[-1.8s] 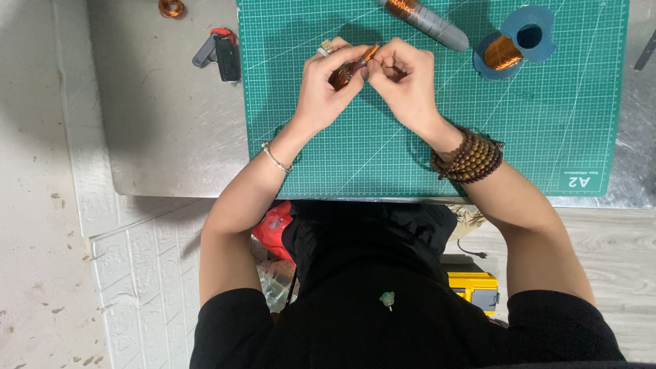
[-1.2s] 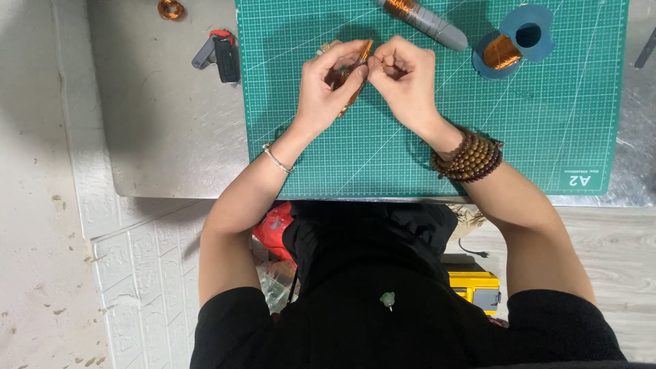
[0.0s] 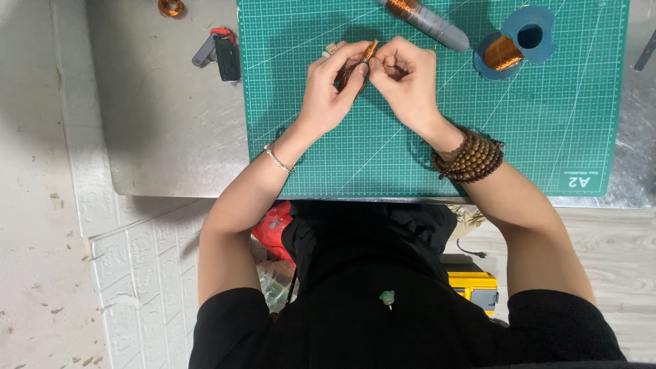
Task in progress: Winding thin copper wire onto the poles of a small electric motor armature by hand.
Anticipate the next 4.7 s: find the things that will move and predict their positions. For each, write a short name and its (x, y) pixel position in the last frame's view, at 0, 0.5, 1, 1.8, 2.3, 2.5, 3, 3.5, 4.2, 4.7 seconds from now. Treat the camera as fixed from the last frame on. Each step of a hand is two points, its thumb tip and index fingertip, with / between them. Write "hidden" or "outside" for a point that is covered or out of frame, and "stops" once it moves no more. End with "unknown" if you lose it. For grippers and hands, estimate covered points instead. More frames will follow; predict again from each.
copper-wound motor armature: (354, 70) (354, 70) (354, 70) (356, 72) (356, 74) (353, 79) (350, 75) (337, 64) (322, 61) (315, 61)
thin copper wire strand: hidden hidden hidden hidden hidden hidden (370, 61) (368, 53) (370, 48) (377, 35)
left hand: (366, 64)/(373, 46) (366, 64)/(373, 46) (366, 64)/(373, 46) (362, 63)/(370, 47) (359, 64)/(366, 46) (359, 64)/(367, 47) (363, 63)/(358, 50) (348, 57)/(353, 39) (334, 53)/(335, 35) (324, 50)/(325, 31)
right hand: (371, 61)/(377, 72) (370, 61)/(378, 72) (371, 60)/(379, 71) (370, 60)/(378, 72) (370, 59)/(377, 74) (372, 61)/(377, 75) (375, 59)/(386, 76) (383, 54)/(390, 69) (410, 39)/(419, 53) (431, 20)/(437, 35)

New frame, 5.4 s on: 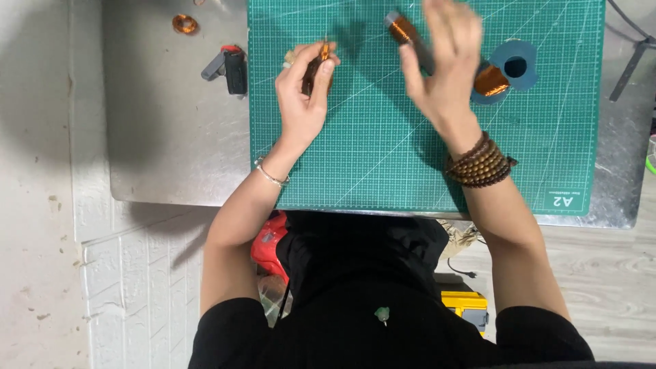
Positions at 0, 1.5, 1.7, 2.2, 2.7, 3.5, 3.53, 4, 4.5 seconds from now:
copper-wound motor armature: (318, 71) (340, 86) (340, 86) (341, 88) (342, 89) (343, 90) (342, 90) stops
left hand: (330, 62)/(331, 47) (340, 72)/(354, 57) (343, 72)/(346, 53) (340, 74)/(356, 61) (344, 73)/(349, 61) (345, 73)/(352, 55) (344, 73)/(352, 56) (337, 72)/(338, 77) (339, 69)/(348, 66)
right hand: (406, 45)/outside (395, 57)/(420, 83) (399, 57)/(408, 76) (405, 49)/(419, 74) (414, 47)/(421, 69) (422, 41)/(433, 61) (423, 41)/(433, 60) (421, 41)/(430, 64) (375, 66)/(375, 47)

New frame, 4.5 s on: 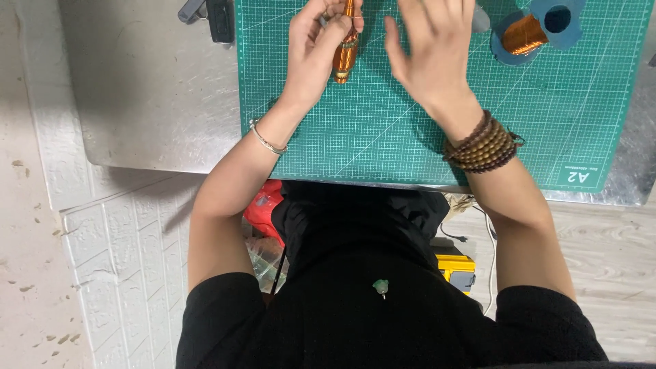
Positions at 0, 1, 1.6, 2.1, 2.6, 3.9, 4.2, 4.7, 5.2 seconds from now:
copper-wound motor armature: (345, 44) (347, 53) (353, 53) (350, 58) (357, 51) (359, 46) (360, 39) (359, 44) (359, 61)
left hand: (349, 14)/(360, 10) (350, 30)/(359, 29) (354, 33)/(368, 26) (349, 23)/(360, 35) (372, 31)/(383, 12) (369, 31)/(387, 12) (367, 29)/(383, 10) (366, 30)/(364, 22) (380, 42)/(369, 28)
right hand: (392, 11)/outside (367, 28)/(365, 37) (371, 29)/(371, 36) (369, 30)/(366, 37) (379, 22)/(378, 28) (377, 28)/(373, 36) (378, 27)/(375, 31) (377, 26)/(375, 33) (380, 30)/(378, 39)

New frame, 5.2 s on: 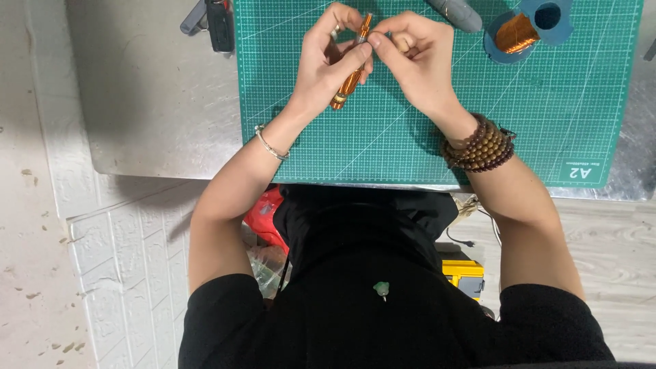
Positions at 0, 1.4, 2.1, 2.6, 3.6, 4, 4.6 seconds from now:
copper-wound motor armature: (353, 64) (356, 61) (359, 52) (358, 48) stops
left hand: (372, 44)/(361, 32) (373, 44)/(373, 36) (370, 40)/(379, 28) (376, 41)/(369, 27) (370, 35)/(369, 17) (368, 35)/(369, 18) (365, 32)/(375, 25)
right hand: (372, 34)/(371, 42) (376, 37)/(377, 41) stops

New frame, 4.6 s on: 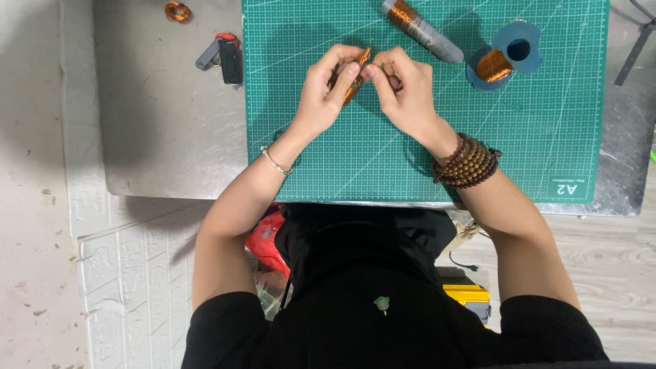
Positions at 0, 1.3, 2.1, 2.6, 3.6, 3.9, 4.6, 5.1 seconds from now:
right hand: (367, 65)/(373, 73) (368, 66)/(373, 74) (368, 68)/(373, 77) (369, 68)/(372, 76) (368, 69)/(371, 76) (369, 68)/(371, 75) (366, 68)/(370, 78) (406, 316)/(374, 337)

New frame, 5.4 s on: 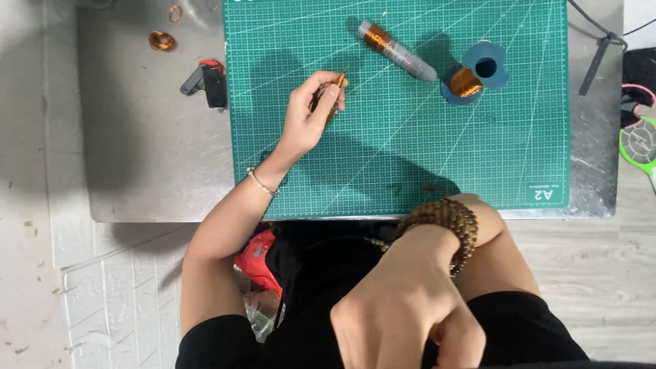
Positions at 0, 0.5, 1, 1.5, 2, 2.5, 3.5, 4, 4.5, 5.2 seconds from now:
copper-wound motor armature: (330, 97) (329, 96) (330, 96) (332, 97) (330, 99) (317, 101) (325, 98) (328, 108) (328, 107) (334, 107)
left hand: (337, 88)/(348, 85) (335, 86)/(347, 84) (336, 85)/(347, 84) (339, 86)/(350, 83) (336, 88)/(348, 86) (323, 82)/(330, 87) (331, 91)/(340, 79) (337, 104)/(344, 83) (340, 104)/(329, 96) (343, 102)/(342, 91)
right hand: outside/(429, 351) (396, 246)/(415, 237) (402, 184)/(420, 179) (382, 320)/(455, 309) (382, 326)/(468, 343) (319, 66)/(338, 78) (338, 90)/(342, 100) (344, 98)/(345, 101) (349, 93)/(351, 96) (349, 94)/(351, 98)

